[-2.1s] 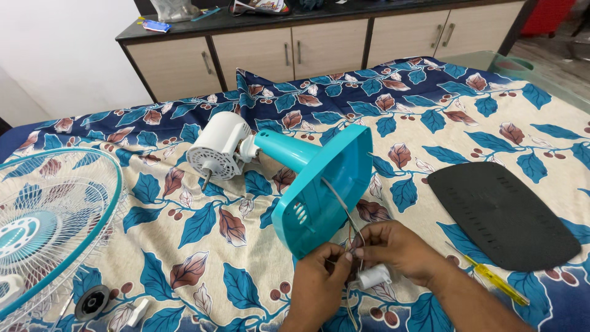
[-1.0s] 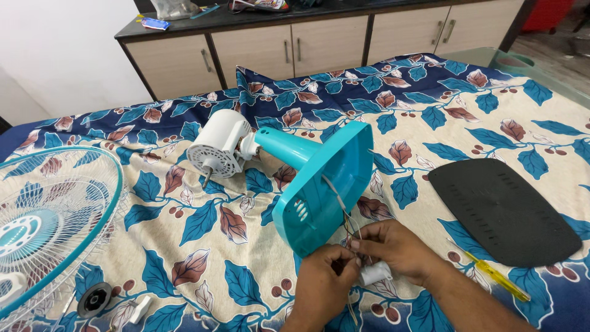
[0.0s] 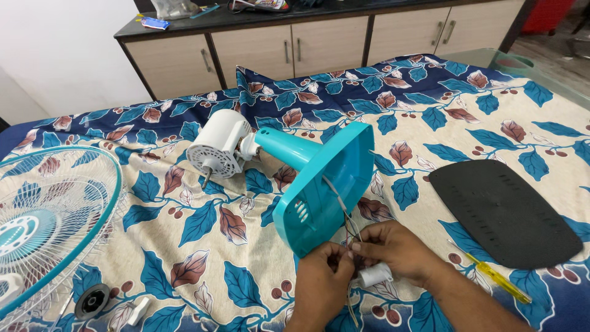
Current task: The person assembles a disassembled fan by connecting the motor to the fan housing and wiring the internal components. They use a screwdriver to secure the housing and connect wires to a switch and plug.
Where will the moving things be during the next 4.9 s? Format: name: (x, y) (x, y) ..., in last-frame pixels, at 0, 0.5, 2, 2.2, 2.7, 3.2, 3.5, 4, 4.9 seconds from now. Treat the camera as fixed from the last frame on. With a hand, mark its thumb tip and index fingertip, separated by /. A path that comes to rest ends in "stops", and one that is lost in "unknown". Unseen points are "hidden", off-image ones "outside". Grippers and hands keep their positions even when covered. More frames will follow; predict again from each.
left hand: (349, 255)/(348, 259) (353, 272)/(348, 275) (354, 272)/(349, 272) (345, 267)/(343, 261) (356, 264)/(352, 265) (357, 270)/(351, 269) (357, 273)/(351, 274) (353, 262)/(349, 261) (352, 251)/(351, 256)
right hand: (355, 248)/(356, 254) (357, 237)/(355, 242) (368, 239)/(370, 243) (367, 242)/(369, 243) (366, 242)/(371, 245) (368, 240)/(367, 234) (369, 243)/(363, 233) (379, 231)/(368, 220) (357, 247)/(353, 233)

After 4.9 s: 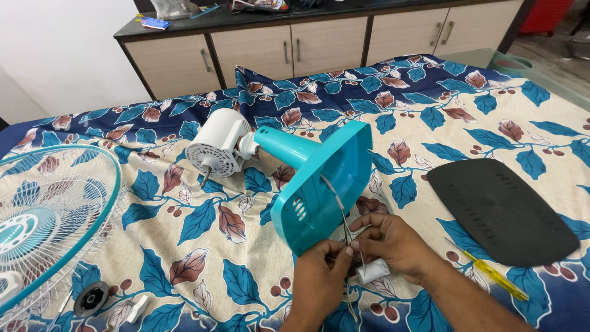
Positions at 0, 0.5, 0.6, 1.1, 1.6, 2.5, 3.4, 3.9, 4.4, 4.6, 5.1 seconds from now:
white cylindrical capacitor: (372, 271) (374, 271) (373, 272) (372, 271) (373, 274) (374, 277) (365, 298) outside (392, 316) (391, 319) (393, 322)
grey fan cable with thin wire ends: (345, 219) (343, 215) (342, 214) (343, 217) (344, 217) (351, 217) (377, 261) stops
left hand: (349, 249)/(348, 254) (347, 258)/(346, 259) (348, 259)/(347, 260) (352, 263)/(350, 266) (343, 260)/(343, 264) (352, 262)/(341, 258) outside/(280, 315) outside/(304, 328) outside outside/(197, 330) outside
right hand: (354, 245)/(351, 231) (366, 238)/(358, 224) (363, 247)/(354, 227) (353, 248)/(350, 229) (358, 255)/(352, 227) (384, 222)/(372, 208) (392, 310)/(382, 279) outside (390, 330)/(390, 297) outside/(387, 293) outside/(359, 331)

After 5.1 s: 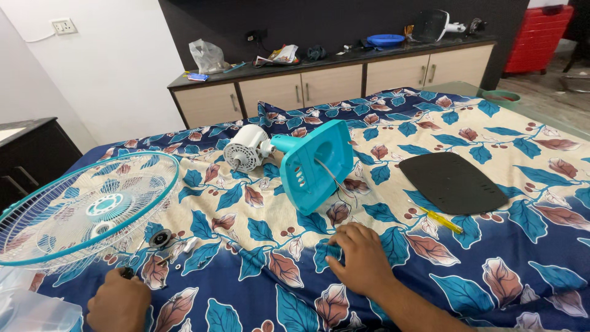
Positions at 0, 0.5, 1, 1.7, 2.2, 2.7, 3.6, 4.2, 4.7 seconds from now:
white cylindrical capacitor: (356, 237) (357, 238) (358, 239) (358, 239) (355, 229) (228, 205) (215, 214) stops
black switch block with white push buttons: (126, 274) (280, 238) (392, 217) (416, 210) (413, 210) (413, 211) (343, 222) (328, 230) (322, 228)
left hand: (136, 278)/(121, 274) (275, 251)/(270, 224) (326, 231)/(321, 211) (332, 244)/(331, 231) (341, 233)/(337, 233) (233, 219)/(231, 220) (330, 236)/(317, 217) (334, 251)/(312, 219) (331, 248)/(313, 218)
right hand: (329, 260)/(333, 243) (324, 260)/(333, 221) (368, 222)/(378, 211) (408, 214)/(387, 220) (408, 215)/(388, 219) (394, 214)/(386, 219) (337, 243)/(351, 226) (336, 240)/(332, 235) (350, 210)/(354, 204)

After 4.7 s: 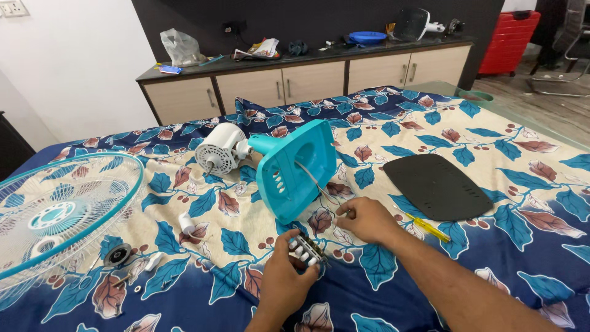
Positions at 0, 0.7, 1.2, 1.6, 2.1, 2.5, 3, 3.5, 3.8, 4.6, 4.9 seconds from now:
black switch block with white push buttons: (306, 252) (309, 246) (319, 256) (321, 245) (320, 245) (314, 264) (319, 273) stops
grey fan cable with thin wire ends: (321, 190) (316, 199) (320, 187) (322, 188) (327, 197) (325, 204) (323, 199) (322, 201) stops
left hand: (317, 269)/(296, 235) (317, 261)/(306, 230) (318, 256)/(314, 241) (332, 255)/(312, 234) (335, 265)/(318, 231) (324, 275)/(303, 242) (317, 253)/(310, 234) (319, 246)/(314, 239) (317, 246)/(314, 242) (315, 246)/(310, 239) (318, 247)/(314, 244)
right hand: (337, 224)/(341, 216) (331, 237)/(331, 238) (331, 222)/(331, 223) (330, 225)/(332, 225) (332, 233)/(331, 228) (330, 236)/(328, 233) (326, 236)/(325, 237) (324, 239)/(322, 242) (324, 242)/(323, 244) (324, 240)/(322, 245) (324, 237)/(325, 247)

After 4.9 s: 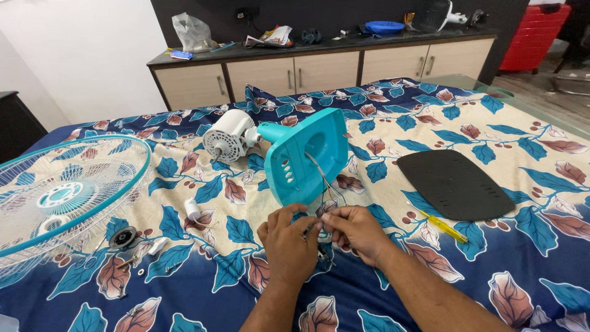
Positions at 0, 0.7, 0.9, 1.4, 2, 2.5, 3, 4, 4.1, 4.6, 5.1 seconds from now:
black switch block with white push buttons: (321, 252) (321, 252) (312, 247) (312, 243) (318, 233) (323, 233) stops
left hand: (320, 226)/(316, 223) (308, 216)/(305, 220) (323, 243)/(298, 221) (326, 260)/(307, 219) (326, 252)/(312, 217) (331, 253)/(319, 214) (330, 256)/(319, 217) (333, 255)/(310, 216) (333, 255)/(310, 219) stops
right hand: (326, 218)/(327, 228) (327, 217)/(328, 226) (334, 212)/(330, 216) (333, 218)/(329, 212) (327, 223)/(322, 222) (328, 218)/(324, 228) (328, 221)/(325, 230) (330, 217)/(331, 214) (329, 218)/(331, 216) stops

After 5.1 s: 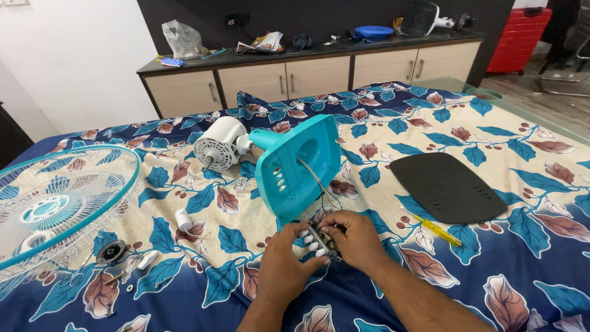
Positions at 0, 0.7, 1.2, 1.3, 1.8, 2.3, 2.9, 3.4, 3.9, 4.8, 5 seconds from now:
right hand: (324, 229)/(323, 225) (327, 227)/(323, 223) (323, 223)/(324, 218) (323, 225)/(324, 219) (325, 237)/(319, 221) (324, 231)/(324, 228) (327, 222)/(330, 205) (324, 223)/(330, 207) (347, 212)/(348, 199) (342, 208)/(337, 210) (343, 206)/(336, 208)

